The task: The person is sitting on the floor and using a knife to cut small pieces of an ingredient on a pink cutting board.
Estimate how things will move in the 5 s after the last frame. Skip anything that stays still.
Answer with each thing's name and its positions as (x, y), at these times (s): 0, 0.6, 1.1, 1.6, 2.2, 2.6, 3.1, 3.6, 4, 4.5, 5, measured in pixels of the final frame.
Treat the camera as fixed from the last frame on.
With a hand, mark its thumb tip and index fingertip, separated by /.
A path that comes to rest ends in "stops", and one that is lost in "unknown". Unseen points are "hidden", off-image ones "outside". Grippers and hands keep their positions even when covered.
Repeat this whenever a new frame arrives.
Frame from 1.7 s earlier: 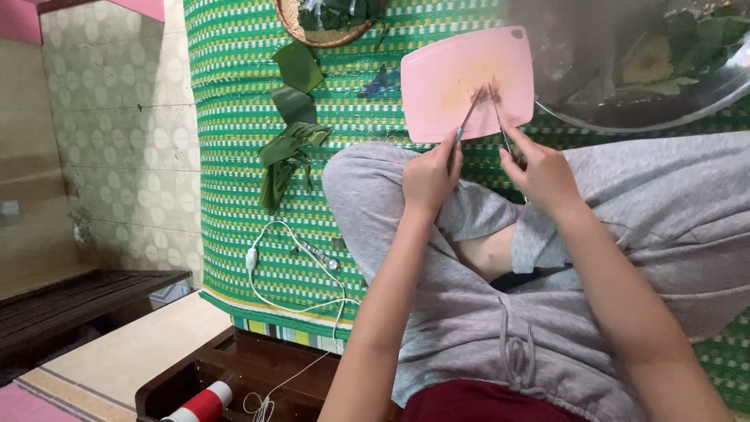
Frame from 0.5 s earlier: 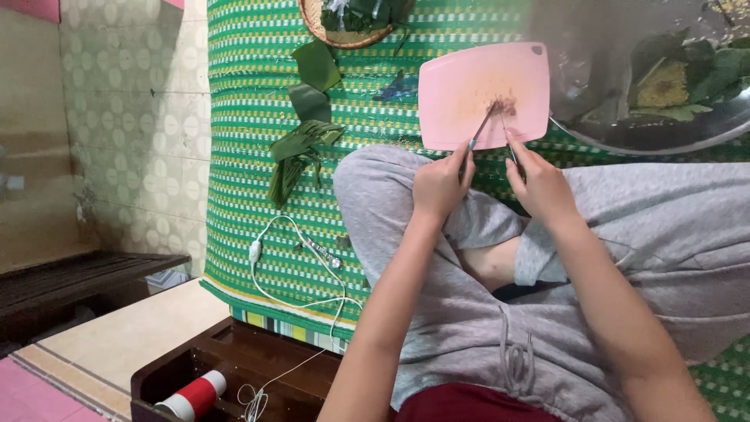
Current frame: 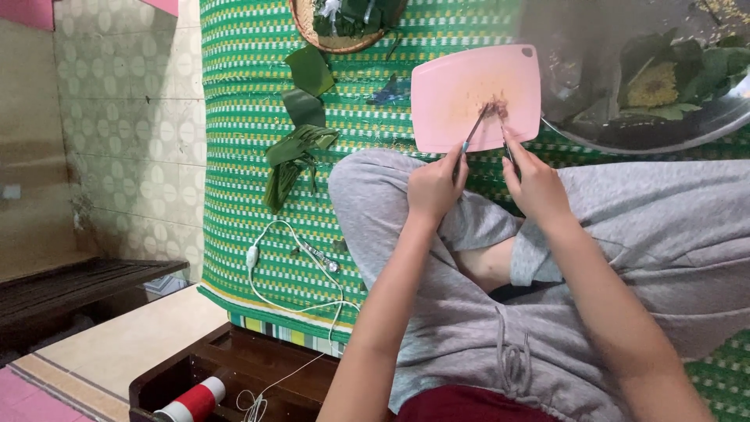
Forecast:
small knife with black handle: (506, 144) (501, 146) (505, 143) (507, 141) (517, 139) stops
right hand: (507, 162)/(505, 131) (501, 165)/(501, 132) (502, 162)/(506, 131) (505, 160)/(512, 129) (515, 160)/(519, 136) (519, 159)/(523, 141) (525, 162)/(526, 137) (520, 162)/(520, 136) stops

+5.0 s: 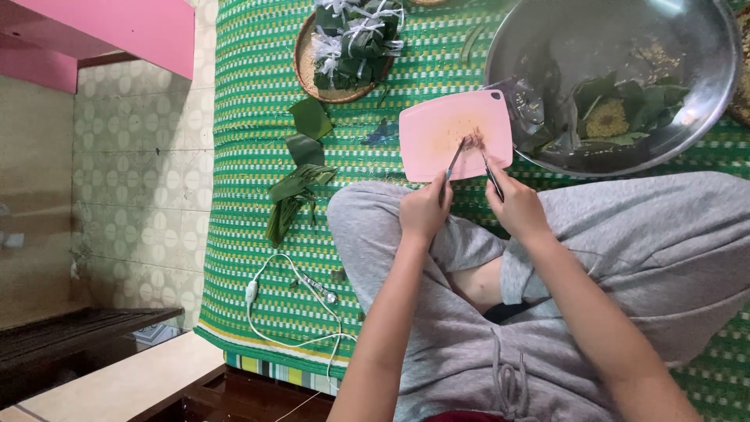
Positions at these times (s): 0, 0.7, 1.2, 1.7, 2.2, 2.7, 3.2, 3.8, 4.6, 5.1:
small knife with black handle: (487, 170) (483, 175) (483, 175) (481, 174) (481, 173) (482, 172) (488, 171) (487, 174) (481, 182) (476, 157)
right hand: (491, 186)/(487, 161) (488, 188)/(483, 164) (487, 189)/(483, 164) (486, 190)/(480, 165) (486, 190)/(481, 164) (487, 188)/(483, 163) (490, 187)/(488, 161) (491, 188)/(486, 164) (487, 201)/(484, 184) (477, 172)/(479, 160)

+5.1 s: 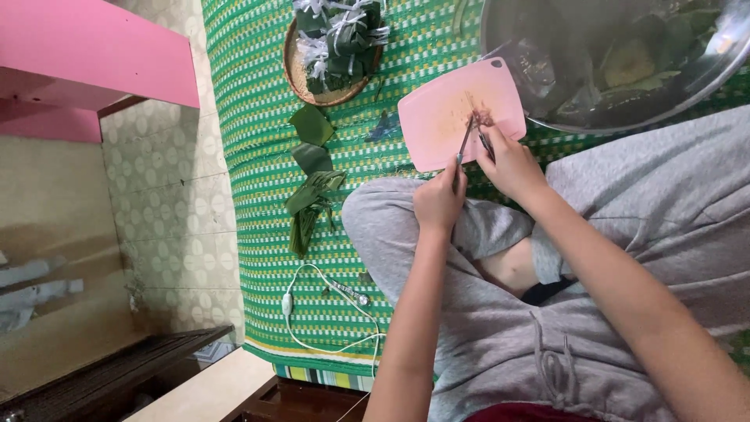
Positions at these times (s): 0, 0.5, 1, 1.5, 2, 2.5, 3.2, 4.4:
small knife with black handle: (482, 136) (489, 161) (483, 133) (491, 160) (481, 133) (489, 155) (485, 145) (480, 135)
right hand: (486, 152)/(486, 139) (495, 181)/(492, 166) (484, 147)/(488, 138) (496, 182)/(493, 166) (484, 150)/(484, 133) (496, 177)/(493, 161) (491, 165)/(488, 147) (487, 159)/(486, 139)

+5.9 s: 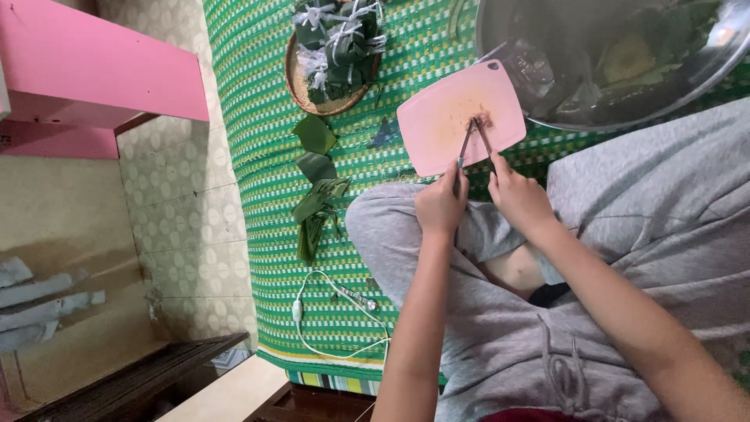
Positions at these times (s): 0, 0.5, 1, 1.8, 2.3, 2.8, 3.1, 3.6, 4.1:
small knife with black handle: (490, 154) (483, 133) (490, 150) (507, 150) (498, 153) (489, 161) (490, 162) (500, 155) (494, 157)
right hand: (496, 177)/(495, 159) (489, 159)/(488, 136) (496, 171)/(495, 148) (509, 174)/(509, 153) (502, 176)/(501, 153) (499, 180)/(493, 161) (501, 180)/(495, 163) (507, 177)/(505, 154) (498, 178)/(496, 155)

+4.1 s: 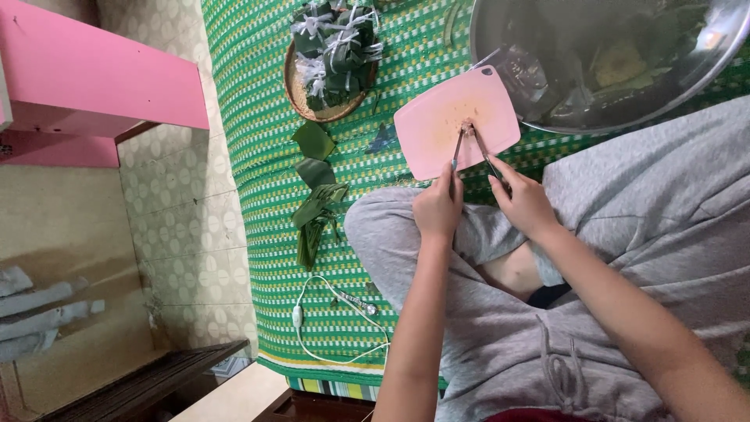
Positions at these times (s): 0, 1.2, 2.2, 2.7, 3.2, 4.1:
small knife with black handle: (487, 159) (489, 158) (475, 141) (480, 158) (486, 161) (475, 139)
right hand: (492, 179)/(490, 157) (498, 178)/(493, 154) (478, 160)/(479, 144) (483, 177)/(485, 162) (491, 184)/(492, 167) (476, 161)/(479, 144)

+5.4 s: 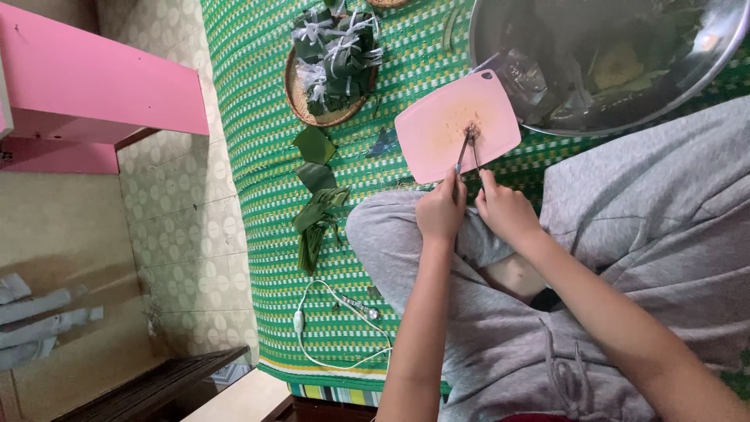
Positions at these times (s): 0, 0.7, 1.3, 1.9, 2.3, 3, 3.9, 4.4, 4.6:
small knife with black handle: (478, 169) (495, 161) (477, 145) (476, 144) (477, 155) (484, 167) (476, 154) (475, 170) (484, 170)
right hand: (486, 191)/(484, 175) (497, 181)/(496, 164) (477, 164)/(479, 148) (478, 167)/(480, 148) (481, 177)/(481, 157) (486, 186)/(488, 169) (480, 175)/(479, 157) (482, 195)/(480, 177) (486, 192)/(486, 172)

